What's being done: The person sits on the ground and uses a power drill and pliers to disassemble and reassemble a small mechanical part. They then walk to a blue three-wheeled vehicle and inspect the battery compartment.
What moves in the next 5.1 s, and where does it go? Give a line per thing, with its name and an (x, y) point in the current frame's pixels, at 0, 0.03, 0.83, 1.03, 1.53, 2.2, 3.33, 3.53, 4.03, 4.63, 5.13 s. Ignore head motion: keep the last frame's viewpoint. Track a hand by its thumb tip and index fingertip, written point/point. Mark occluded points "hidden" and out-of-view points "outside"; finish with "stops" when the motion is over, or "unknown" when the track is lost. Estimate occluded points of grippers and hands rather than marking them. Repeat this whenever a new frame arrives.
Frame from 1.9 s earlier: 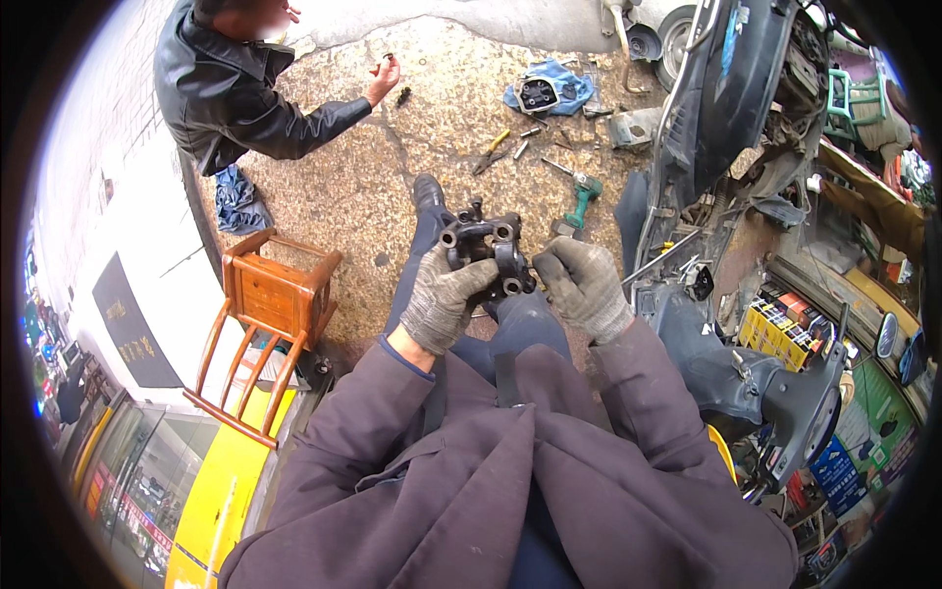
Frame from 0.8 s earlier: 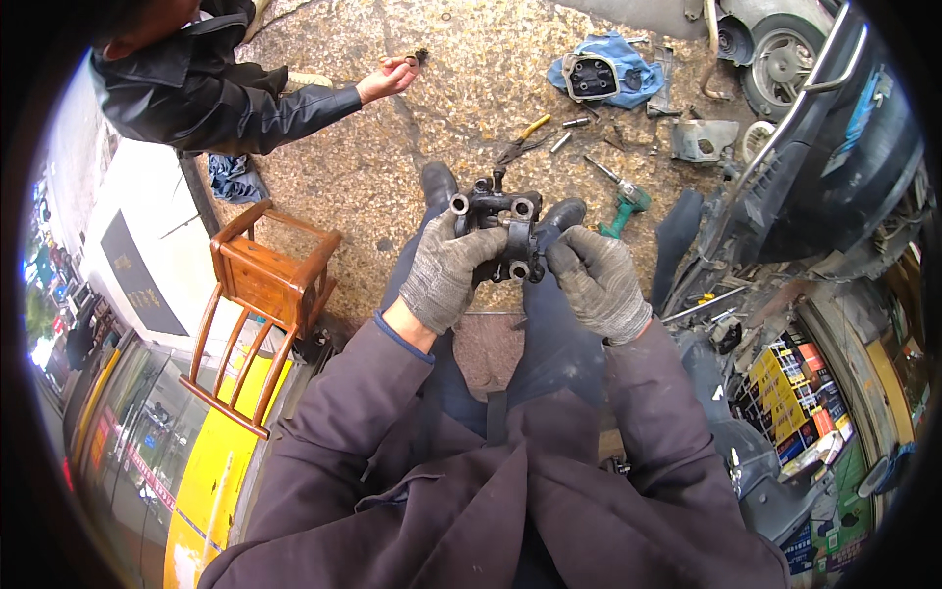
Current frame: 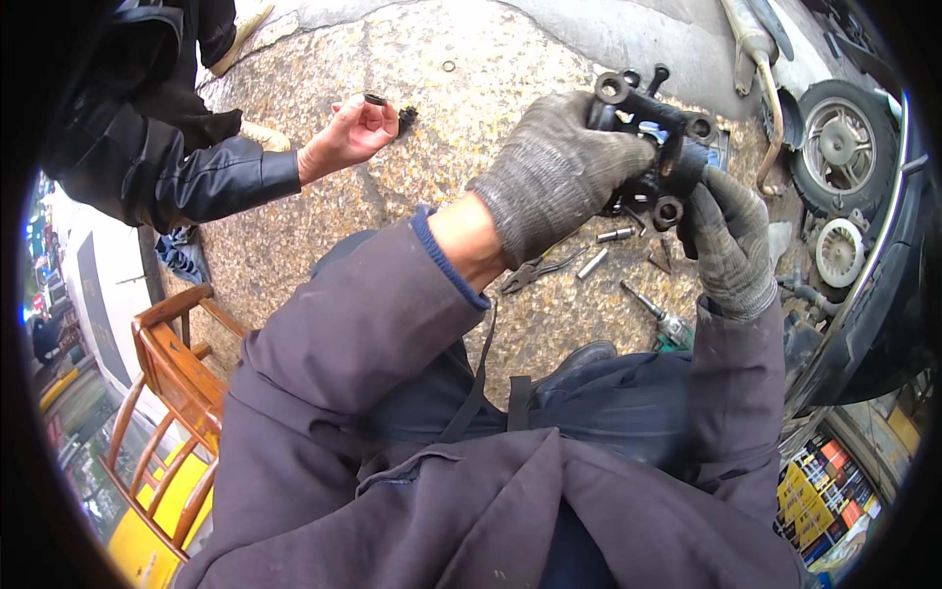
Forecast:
black metal rocker arm bracket: (652, 143) (658, 142) (660, 150) (655, 142) (648, 131) (656, 122) (644, 106) (654, 106) (539, 50) (501, 21) (508, 22)
yellow-handled pliers: (533, 272) (533, 272) (533, 272) (533, 272) hidden hidden hidden hidden (552, 216) (664, 122) (641, 128)
left hand: (645, 160)/(636, 159) (648, 154)/(637, 152) (662, 163)/(648, 154) (667, 146)/(654, 150) (655, 144)/(643, 123) (650, 143)/(631, 112) (641, 131)/(637, 112) (651, 123)/(642, 110) (546, 46)/(554, 54) (489, 39)/(512, 40) (505, 33)/(516, 41)
right hand: (687, 193)/(666, 200) (686, 187)/(666, 196) (708, 194)/(695, 195) (707, 182)/(697, 185) (712, 157)/(691, 162) (713, 144)/(675, 142) (550, 245)/(548, 227) (548, 251)/(541, 237) (566, 235)/(566, 225) (658, 258)/(651, 143) (635, 218)/(645, 154)

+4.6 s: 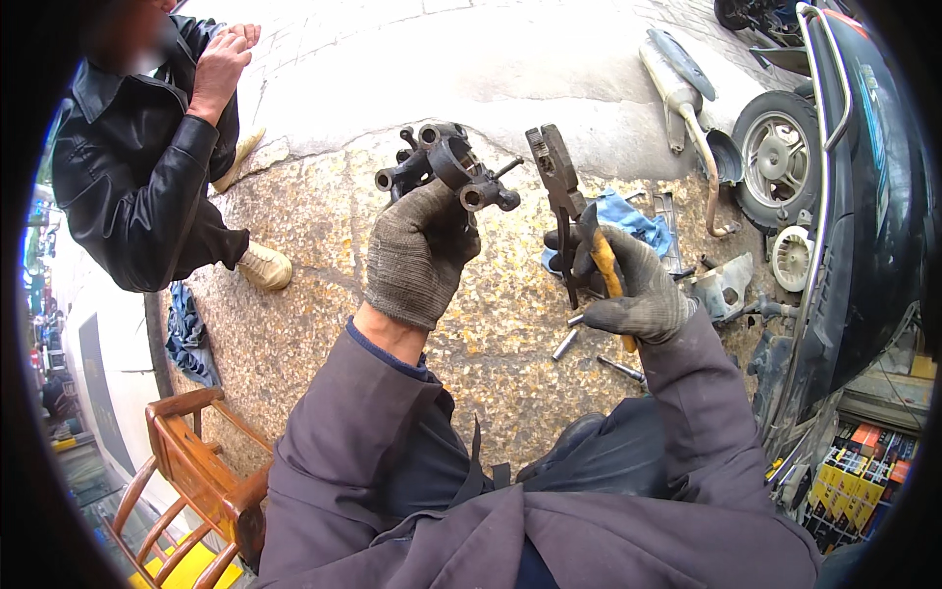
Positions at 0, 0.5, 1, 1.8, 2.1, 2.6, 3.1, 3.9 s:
black metal rocker arm bracket: (442, 171) (447, 171) (474, 182) (509, 190) (486, 194) (510, 202) (494, 198) (490, 190)
yellow-handled pliers: (574, 218) (565, 225) (569, 214) (597, 199) (574, 201) (589, 199) (588, 196) (585, 206)
left hand: (435, 187)/(452, 183) (445, 181)/(455, 184) (493, 196)/(461, 165) (486, 196)/(490, 156) (488, 194)/(472, 166) (519, 202)/(492, 179) (462, 154)/(487, 165) (455, 171)/(490, 167)
right hand: (583, 323)/(566, 238) (571, 298)/(569, 246) (585, 291)/(568, 254) (603, 267)/(591, 238) (588, 275)/(576, 243) (611, 242)/(600, 225) (615, 250)/(603, 222) (608, 266)/(609, 225)

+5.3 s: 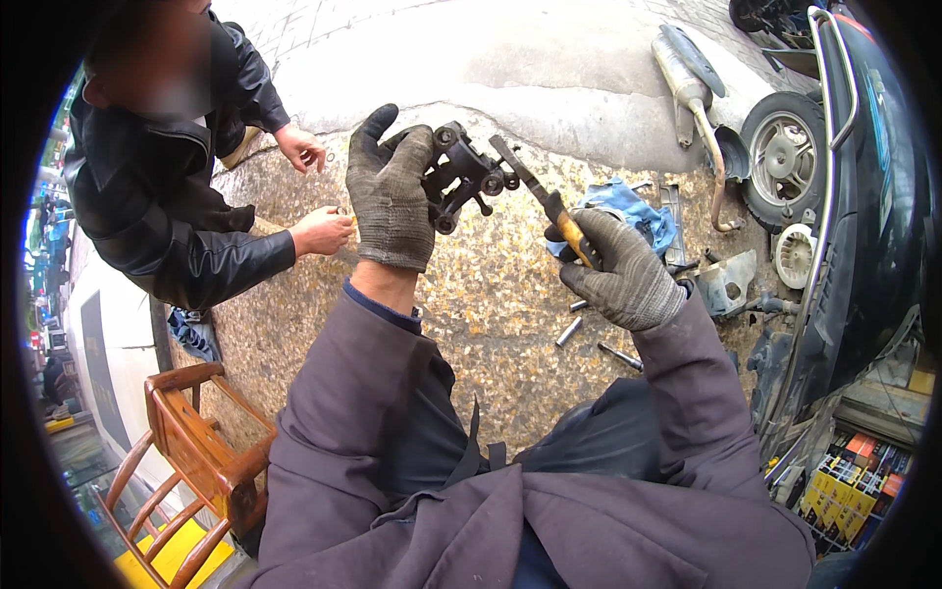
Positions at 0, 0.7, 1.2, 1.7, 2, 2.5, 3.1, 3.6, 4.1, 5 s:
black metal rocker arm bracket: (462, 174) (467, 166) (461, 169) (452, 156) (455, 170) (428, 175) (434, 174) (453, 167) (555, 240) (557, 308)
yellow-handled pliers: (549, 203) (556, 219) (554, 187) (551, 187) (554, 200) (523, 209) (516, 213) (550, 193) (612, 247) (603, 312)
left hand: (421, 133)/(411, 119) (466, 164)/(460, 147) (435, 123)/(442, 116) (423, 124)/(427, 104) (427, 139)/(432, 116) (393, 141)/(421, 130) (393, 139)/(415, 125) (398, 120)/(436, 115) (558, 206)/(548, 197) (553, 351)/(531, 346)
right hand: (561, 274)/(556, 229) (566, 269)/(554, 226) (567, 254)/(559, 227) (566, 264)/(556, 226) (566, 273)/(555, 236) (556, 281)/(535, 224) (542, 290)/(521, 246) (581, 260)/(561, 218) (630, 288)/(620, 253) (625, 349)/(620, 317)

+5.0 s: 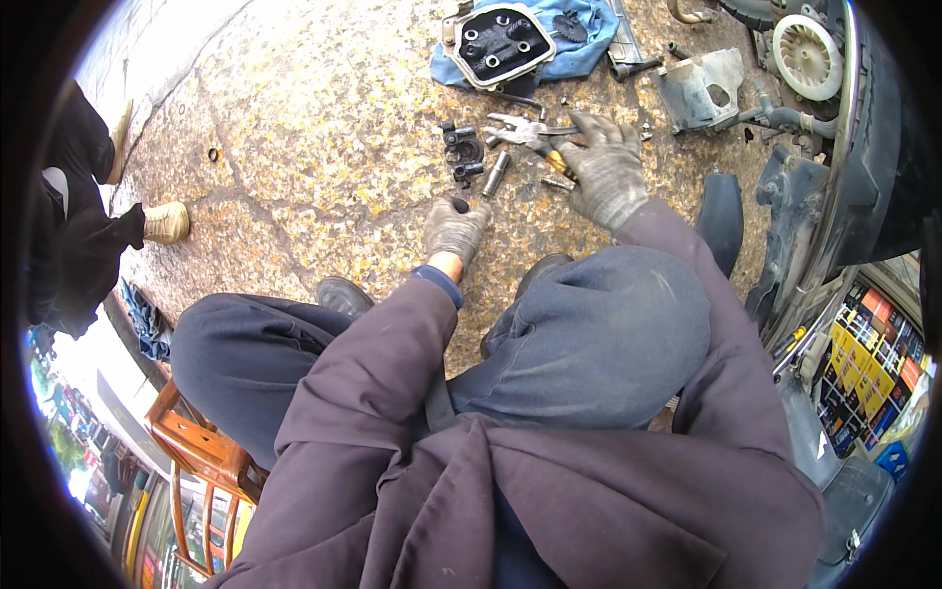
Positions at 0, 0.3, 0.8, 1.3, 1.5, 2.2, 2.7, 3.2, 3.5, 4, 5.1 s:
yellow-handled pliers: (536, 140) (563, 138) (543, 148) (522, 140) (514, 143) (481, 157) (476, 173) (480, 173) (486, 178) (484, 169) (478, 180)
long silver socket: (496, 174) (496, 174) (502, 195) (432, 177) (441, 164) (452, 155) (451, 157) (450, 155) hidden hidden hidden
left hand: (485, 205)/(459, 205) (501, 200)/(470, 197) (505, 217)/(489, 217) (409, 156)/(419, 152) (444, 163)/(442, 153) (459, 157)/(434, 125) (466, 157)/(437, 123) (466, 156)/(443, 123) (476, 159)/(454, 132) (478, 161)/(456, 132) (462, 154)/(462, 149)
right hand: (579, 184)/(562, 141) (582, 195)/(578, 146) (565, 200)/(560, 157) (531, 195)/(537, 148) (530, 197)/(532, 151) (513, 213)/(505, 163) (514, 214)/(467, 188) (518, 190)/(466, 192) (500, 203)/(473, 199) (494, 230)/(507, 154) (492, 225)/(497, 172)

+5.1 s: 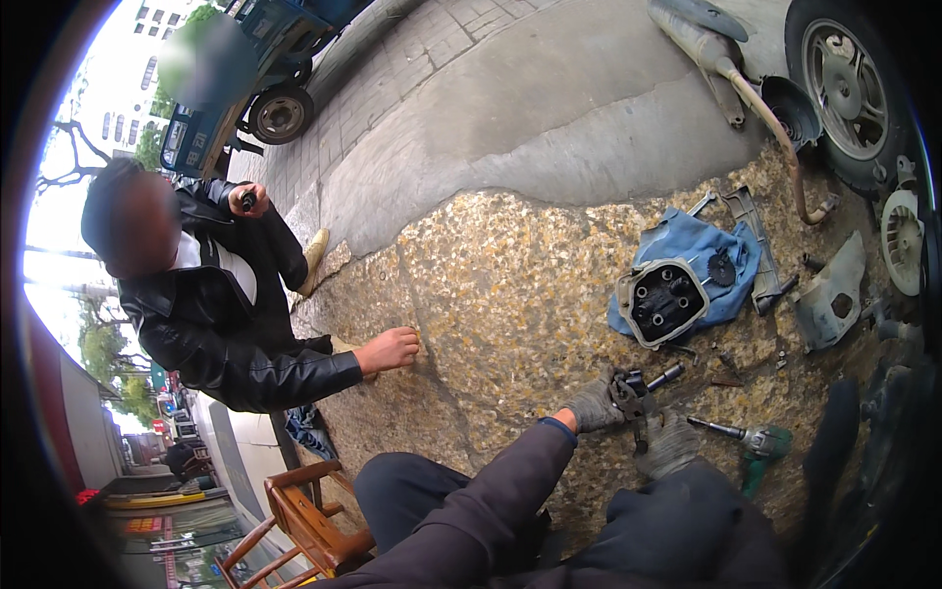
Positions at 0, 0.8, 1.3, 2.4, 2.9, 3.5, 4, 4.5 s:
yellow-handled pliers: (636, 409) (634, 409) (678, 410) hidden hidden hidden hidden hidden
left hand: (627, 385)/(628, 378) (623, 396)/(627, 378) (615, 413)/(604, 362) (399, 528)/(411, 479) (82, 272)/(125, 247) (233, 18)/(244, 30) outside outside
right hand: (640, 449)/(652, 404) (638, 455)/(648, 403) (679, 430)/(691, 409) (501, 497)/(544, 423) (376, 198)/(596, 118) outside outside outside

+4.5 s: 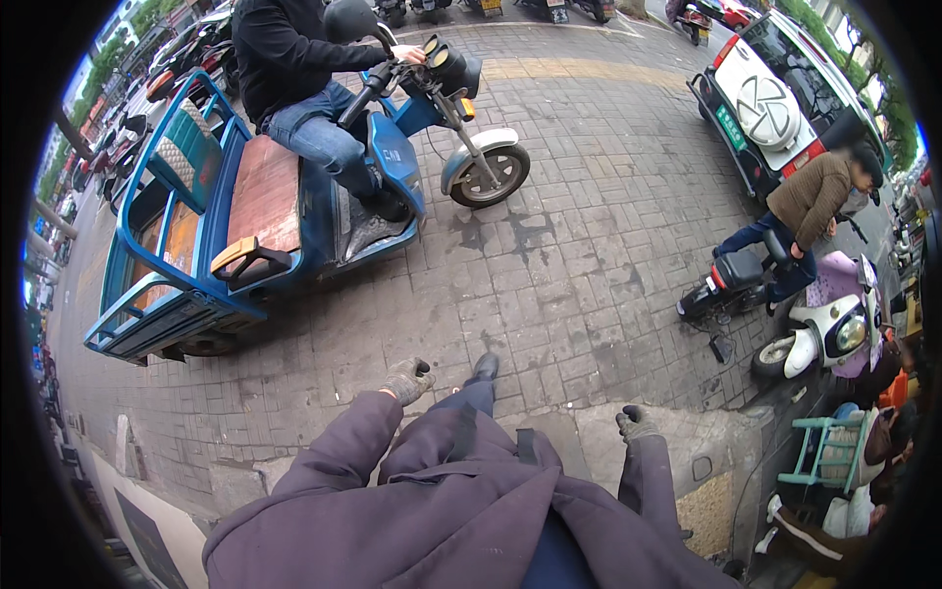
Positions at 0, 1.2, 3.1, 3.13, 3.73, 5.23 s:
left hand: (433, 377)/(425, 368) (545, 120)/(536, 124) (386, 40)/(384, 46) (383, 40)/(380, 46) (326, 74)/(327, 80) (299, 132)/(304, 135)
right hand: (616, 417)/(623, 413) (637, 113)/(637, 114) (393, 36)/(392, 38) (387, 37)/(385, 39) (364, 48)/(366, 49) (337, 87)/(339, 88)

